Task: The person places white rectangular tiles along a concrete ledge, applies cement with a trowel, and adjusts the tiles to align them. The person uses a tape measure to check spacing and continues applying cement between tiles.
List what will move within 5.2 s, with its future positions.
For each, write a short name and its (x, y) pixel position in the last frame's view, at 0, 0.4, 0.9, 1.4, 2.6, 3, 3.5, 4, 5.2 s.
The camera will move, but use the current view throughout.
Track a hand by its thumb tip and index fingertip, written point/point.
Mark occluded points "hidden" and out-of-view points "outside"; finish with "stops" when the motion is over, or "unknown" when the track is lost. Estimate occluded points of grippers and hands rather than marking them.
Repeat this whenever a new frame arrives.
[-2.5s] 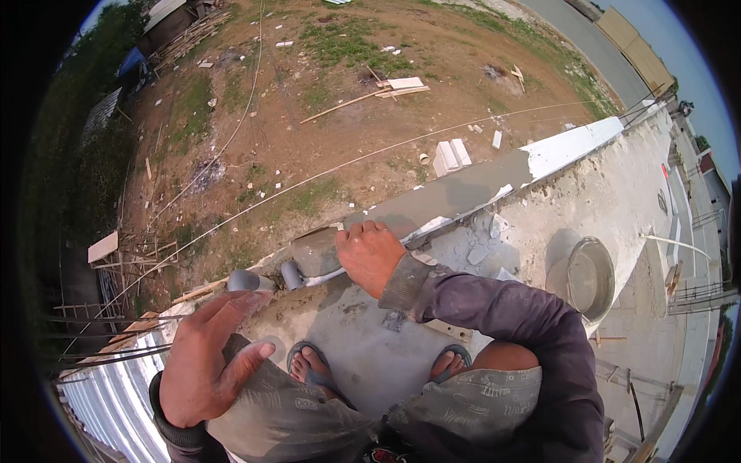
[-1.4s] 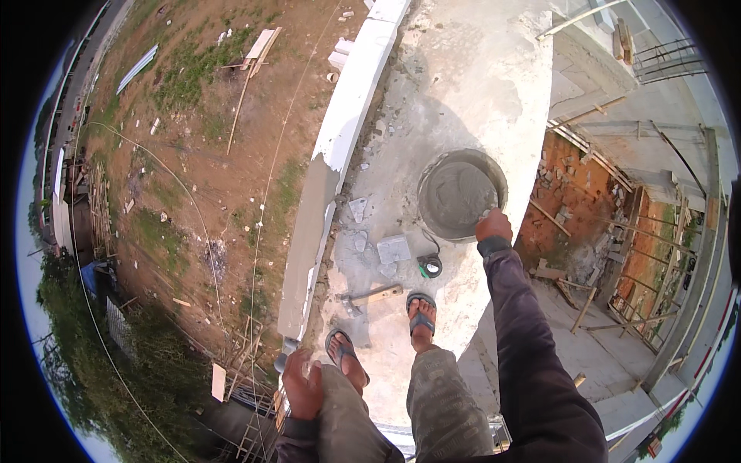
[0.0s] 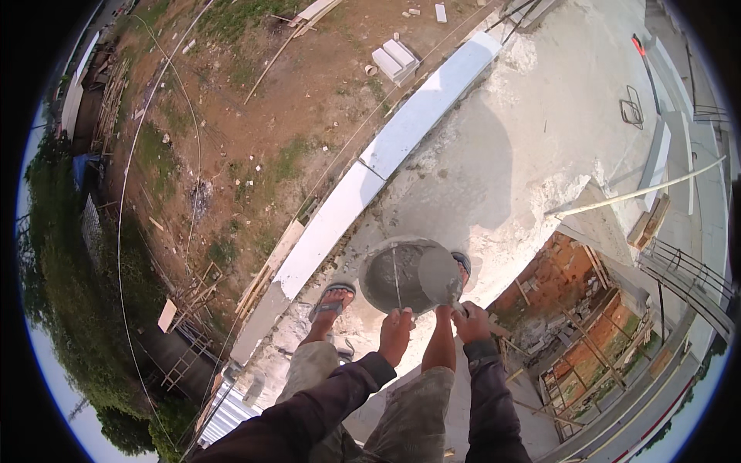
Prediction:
round mortar bucket with wire handle: (404, 277) (430, 223) (433, 225) (438, 226) (436, 223) (435, 230) (437, 228) (437, 230) (430, 257)
round-bladed cement trowel: (440, 277) (402, 150) (383, 150) (445, 200) (411, 121) (396, 143) (410, 125) (442, 85) (372, 186)
left hand: (406, 312)/(408, 326) (419, 257)/(425, 271) (393, 262)/(403, 267) (385, 258)/(391, 260) (388, 254)/(392, 255) (394, 262)/(396, 265) (394, 262)/(396, 265) (397, 264)/(396, 265) (402, 295)/(405, 298)
right hand: (448, 316)/(455, 315) (441, 181)/(445, 170) (409, 154)/(420, 146) (475, 216)/(484, 214) (434, 134)/(442, 124) (420, 156)/(432, 156) (431, 137)/(439, 138) (455, 104)/(466, 110) (400, 195)/(409, 193)

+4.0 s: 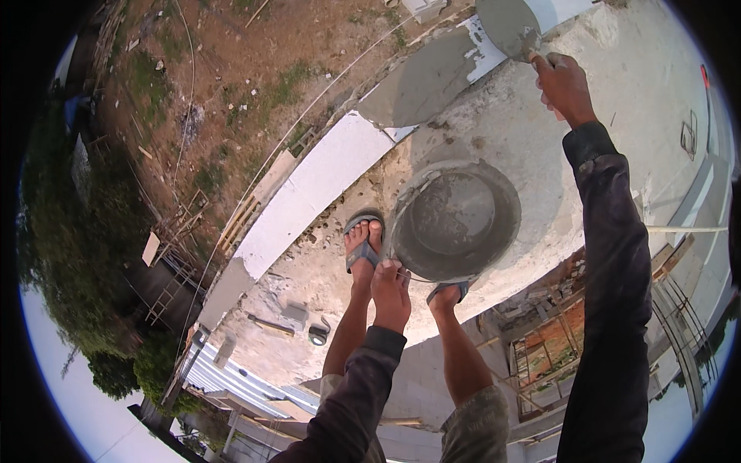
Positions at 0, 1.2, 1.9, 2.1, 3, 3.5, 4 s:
round mortar bucket with wire handle: (455, 222) (437, 250) (432, 255) (441, 247) stops
round-bladed cement trowel: (509, 25) (373, 152) (371, 129) (442, 66) (432, 144) (513, 69) (482, 45)
left hand: (394, 263)/(392, 266) (394, 296)/(397, 300) stops
right hand: (526, 59)/(536, 72) (415, 173)/(428, 171) (405, 154)/(423, 156) (467, 89)/(486, 97) (482, 146)/(486, 136) (509, 92)/(523, 81) (516, 98)/(521, 82)

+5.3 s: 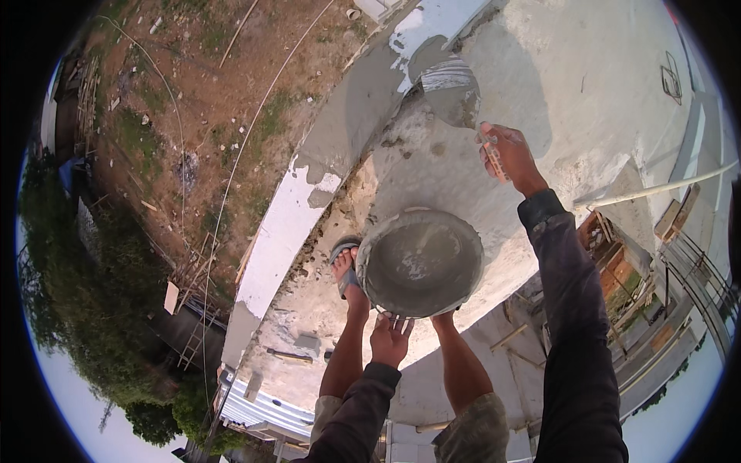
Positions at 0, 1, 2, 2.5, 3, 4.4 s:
round-bladed cement trowel: (452, 93) (468, 5) (358, 128) (315, 190) (378, 170) (479, 36)
left hand: (384, 313)/(389, 311) (387, 312)/(391, 314) (388, 312)/(392, 313) (388, 308)/(393, 307) (345, 349)/(340, 336) (390, 412)/(365, 396)
right hand: (483, 124)/(478, 138) (490, 32)/(496, 56) (399, 144)/(416, 145) (361, 195)/(375, 206) (357, 195)/(366, 188) (486, 71)/(482, 80)

